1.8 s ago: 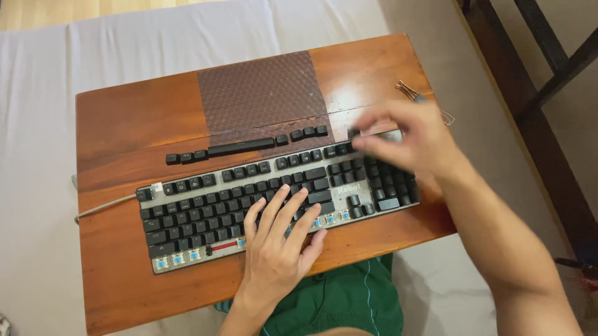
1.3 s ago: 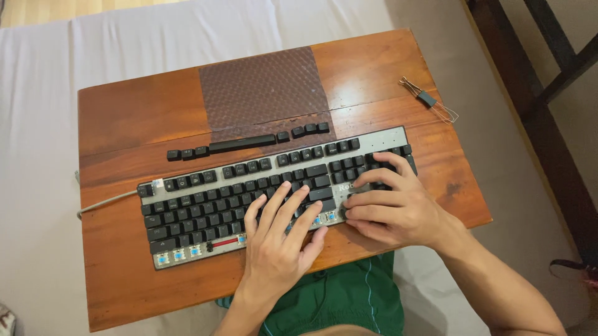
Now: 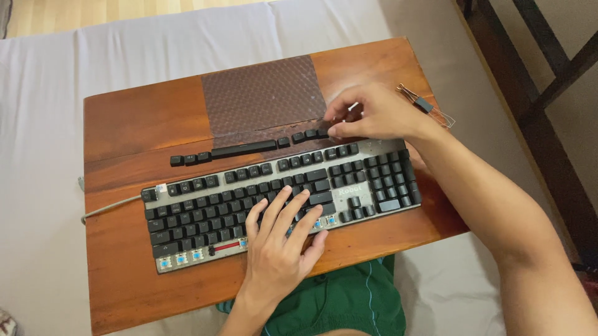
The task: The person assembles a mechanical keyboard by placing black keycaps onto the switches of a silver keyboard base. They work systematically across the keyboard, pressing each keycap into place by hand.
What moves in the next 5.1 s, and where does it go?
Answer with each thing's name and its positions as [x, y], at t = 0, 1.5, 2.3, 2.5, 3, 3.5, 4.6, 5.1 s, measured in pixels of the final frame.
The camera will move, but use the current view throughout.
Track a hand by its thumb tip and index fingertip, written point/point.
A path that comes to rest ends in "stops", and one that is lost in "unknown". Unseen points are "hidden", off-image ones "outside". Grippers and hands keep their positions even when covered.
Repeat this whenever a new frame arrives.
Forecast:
small black keycap: [323, 132] [328, 220] stops
small black keycap: [311, 133] [311, 133] [311, 133] [310, 134] [313, 224] stops
small black keycap: [298, 137] [298, 137] [298, 137] [298, 137] [298, 137] [298, 137] [296, 138] [304, 191]
left hand: [321, 226]/[319, 211] [319, 222]/[309, 215] [318, 226]/[308, 214] [317, 226]/[306, 215] [312, 226]/[302, 215] [311, 226]/[303, 215] [299, 227]/[286, 219] [303, 229]/[283, 216]
right hand: [331, 133]/[328, 125] [323, 229]/[332, 224] [321, 137]/[315, 126] [317, 140]/[308, 127] [318, 229]/[319, 225] [319, 230]/[317, 227] [303, 142]/[298, 136] [299, 187]/[303, 187]

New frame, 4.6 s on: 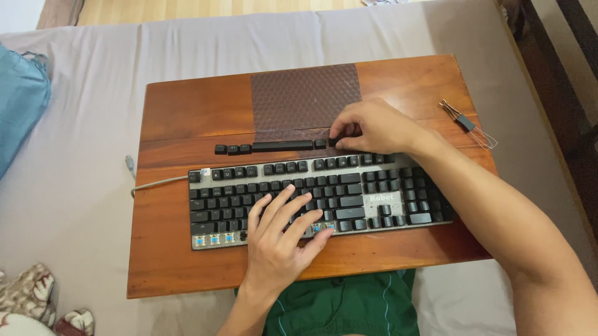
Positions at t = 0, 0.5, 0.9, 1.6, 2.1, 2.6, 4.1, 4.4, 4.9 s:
small black keycap: [334, 142] [343, 190] [333, 227] stops
small black keycap: [320, 144] [320, 144] [320, 144] [320, 144] [320, 143] [325, 161] [313, 230] stops
long black spacebar keycap: [282, 146] [282, 146] [282, 146] [282, 146] [282, 146] [282, 146] [286, 143] [278, 182] [273, 236]
left hand: [330, 226]/[319, 216] [333, 228]/[317, 213] [333, 229]/[318, 212] [334, 236]/[320, 205] [334, 232]/[320, 207] [310, 233]/[306, 203] [275, 149]/[274, 137] [261, 191]/[263, 176] [251, 243]/[252, 232]
right hand: [340, 146]/[335, 140] [338, 186]/[341, 187] [333, 233]/[335, 231] [331, 235]/[335, 232] [329, 148]/[325, 135] [329, 166]/[322, 160] [317, 243]/[313, 237] [316, 213]/[314, 194] [294, 239]/[296, 237]

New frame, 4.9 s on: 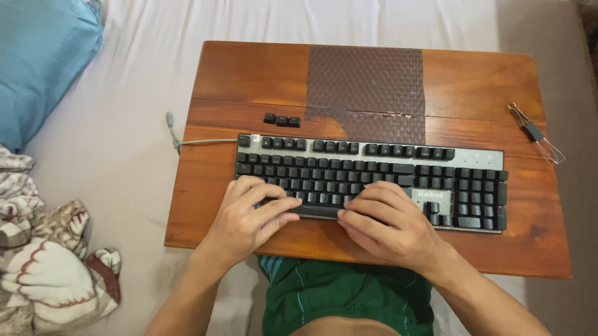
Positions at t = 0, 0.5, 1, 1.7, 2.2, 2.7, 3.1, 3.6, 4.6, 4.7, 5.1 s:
small black keycap: [294, 122] [294, 122] [294, 122] [294, 122] [293, 123] [286, 123] [261, 207] stops
left hand: [296, 214]/[299, 203] [294, 216]/[291, 209] [291, 211]/[285, 210] [292, 212]/[274, 218] [273, 214]/[237, 172] [242, 205]/[225, 162] [254, 215]/[229, 160] [255, 215]/[228, 159] [238, 224]/[218, 159] [238, 223]/[207, 157] [241, 226]/[205, 156]
right hand: [343, 218]/[344, 216] [339, 222]/[342, 222] [340, 226]/[342, 221] [339, 221]/[338, 218] [301, 131]/[299, 110] [292, 132]/[282, 112] [262, 217]/[263, 213] [257, 214]/[263, 213] [285, 127]/[282, 115] [280, 124]/[278, 113] [268, 123]/[265, 115]

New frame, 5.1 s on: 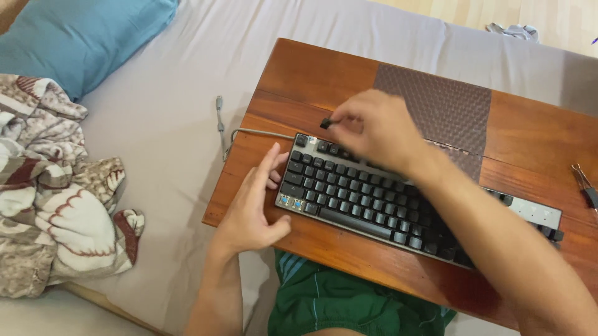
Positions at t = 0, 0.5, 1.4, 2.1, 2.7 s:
small black keycap: [336, 125] [297, 204] [297, 205] [297, 205] hidden
small black keycap: [325, 123] [325, 123] [319, 161] [297, 182] [285, 200]
left hand: [285, 221]/[271, 146] [288, 219]/[274, 148] [280, 206]/[272, 150] [273, 201]/[280, 169] [280, 201]/[282, 178]
right hand: [334, 128]/[335, 120] [295, 215]/[299, 207] [323, 160]/[327, 161] [298, 185]/[293, 181] [286, 207]/[285, 204]

